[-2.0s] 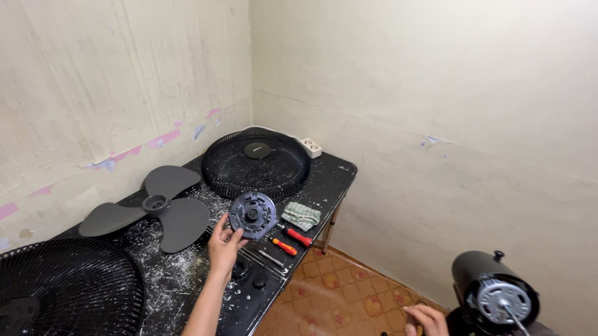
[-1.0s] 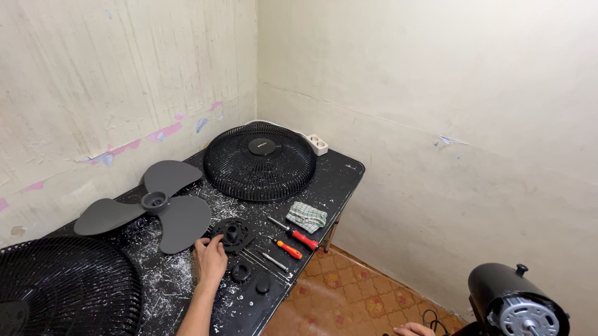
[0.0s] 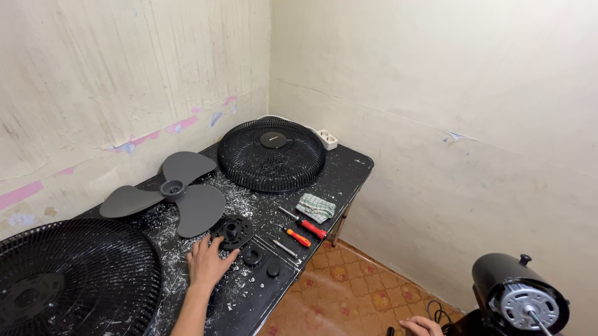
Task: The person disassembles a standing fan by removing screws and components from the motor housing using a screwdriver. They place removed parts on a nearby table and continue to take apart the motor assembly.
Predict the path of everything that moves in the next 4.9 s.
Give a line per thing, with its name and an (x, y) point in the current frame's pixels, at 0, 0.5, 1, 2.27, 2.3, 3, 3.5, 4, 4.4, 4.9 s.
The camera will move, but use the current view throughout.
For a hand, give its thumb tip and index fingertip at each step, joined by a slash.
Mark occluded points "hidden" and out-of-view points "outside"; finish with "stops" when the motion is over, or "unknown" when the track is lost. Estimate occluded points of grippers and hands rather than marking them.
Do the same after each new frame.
black cylindrical motor housing: (505, 280) (505, 280) (505, 280) (483, 268) (483, 268) (472, 267) (483, 272) (482, 275) (483, 282) (480, 287)
fan motor on its stand: (523, 306) (523, 306) (523, 306) (481, 293) (481, 293) (470, 288) (481, 293) (482, 302) (480, 313) (481, 317)
left hand: (238, 251)/(220, 237) (233, 253)/(213, 239) (232, 251)/(217, 238) (473, 313)/(438, 257) (474, 316)/(440, 259) (468, 315)/(460, 293) (471, 319)/(467, 301) (473, 326)/(468, 304) (471, 335)/(469, 306) outside/(452, 312)
right hand: (400, 316)/(394, 318) (410, 323)/(408, 317) (436, 333)/(436, 325) (504, 305)/(508, 288) (501, 304)/(502, 286) (493, 308)/(497, 290) (502, 310)/(500, 323) (510, 330)/(496, 319) outside/(486, 335) outside

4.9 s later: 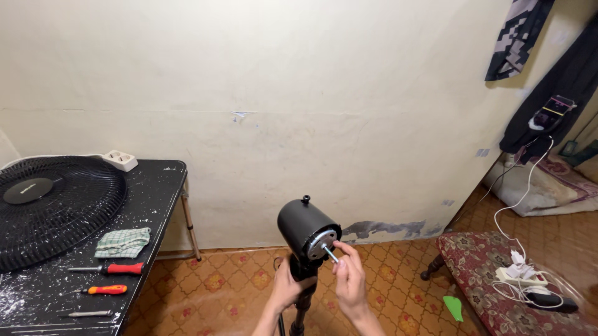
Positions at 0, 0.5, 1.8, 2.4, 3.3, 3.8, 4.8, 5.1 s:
black cylindrical motor housing: (306, 227) (303, 238) (299, 249) (299, 251) (301, 250) (293, 244) (241, 248) (231, 250)
fan motor on its stand: (317, 249) (311, 271) (305, 285) (304, 289) (302, 288) (305, 283) (304, 263) (275, 302)
left hand: (314, 277)/(304, 256) (325, 270)/(294, 268) (291, 266)/(262, 212) (297, 271)/(277, 225) (290, 277)/(282, 239) (284, 266)/(268, 214) (226, 258)/(217, 227) (217, 261)/(203, 229)
right hand: (342, 260)/(334, 270) (358, 223)/(344, 238) (355, 232)/(345, 238) (341, 235)/(328, 232) (342, 239)/(329, 231) (347, 236)/(332, 229) (344, 232)/(331, 228) (379, 231)/(374, 223)

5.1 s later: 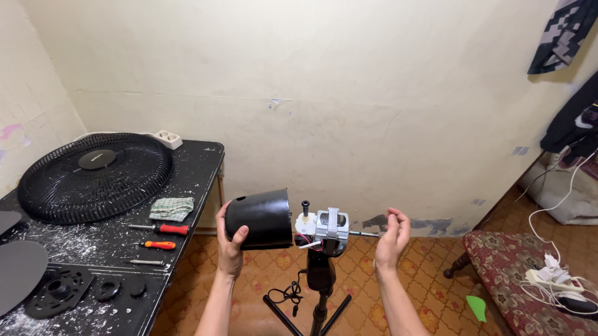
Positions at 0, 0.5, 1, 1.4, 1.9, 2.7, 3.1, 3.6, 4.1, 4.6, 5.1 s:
black cylindrical motor housing: (259, 220) (256, 208) (264, 191) (268, 188) (322, 219) (359, 238) (365, 240) (365, 241) (350, 225) (356, 237) (360, 232)
left hand: (247, 228)/(233, 202) (255, 226)/(221, 190) (273, 217)/(217, 182) (289, 223)/(228, 181) (289, 238)/(288, 194) (348, 289)/(314, 217) (358, 293)/(318, 221) (356, 288)/(317, 222) (332, 238)/(312, 222) (341, 274)/(313, 221) (341, 285)/(317, 227)
right hand: (393, 215)/(388, 208) (310, 216)/(310, 206) (291, 196)/(289, 198) (299, 204)/(292, 203) (348, 267)/(349, 197) (389, 286)/(384, 233) (422, 268)/(373, 236) (410, 270)/(359, 238) (395, 263)/(358, 248) (396, 261)/(369, 239) (388, 271)/(382, 234)

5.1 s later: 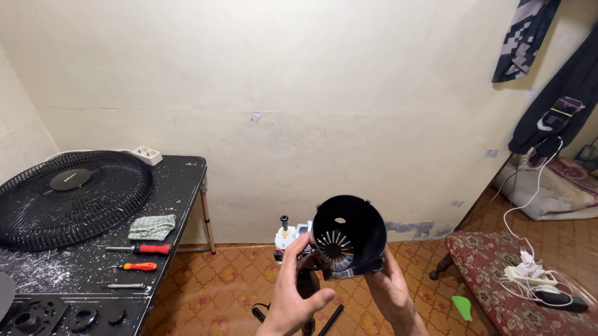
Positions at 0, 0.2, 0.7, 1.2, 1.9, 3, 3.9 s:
black cylindrical motor housing: (348, 236) (342, 240) (332, 239) (330, 254) (304, 253) (213, 255) (79, 250)
left hand: (330, 291)/(305, 233) (342, 284)/(305, 227) (331, 280)/(311, 237) (268, 255)/(282, 219) (240, 264)/(253, 250) (203, 313)/(163, 235) (97, 268)/(38, 245)
right hand: (377, 274)/(370, 237) (374, 278)/(370, 234) (383, 247)/(341, 241) (356, 283)/(358, 227) (357, 248)/(332, 225) (226, 230)/(210, 230) (272, 251)/(263, 241)

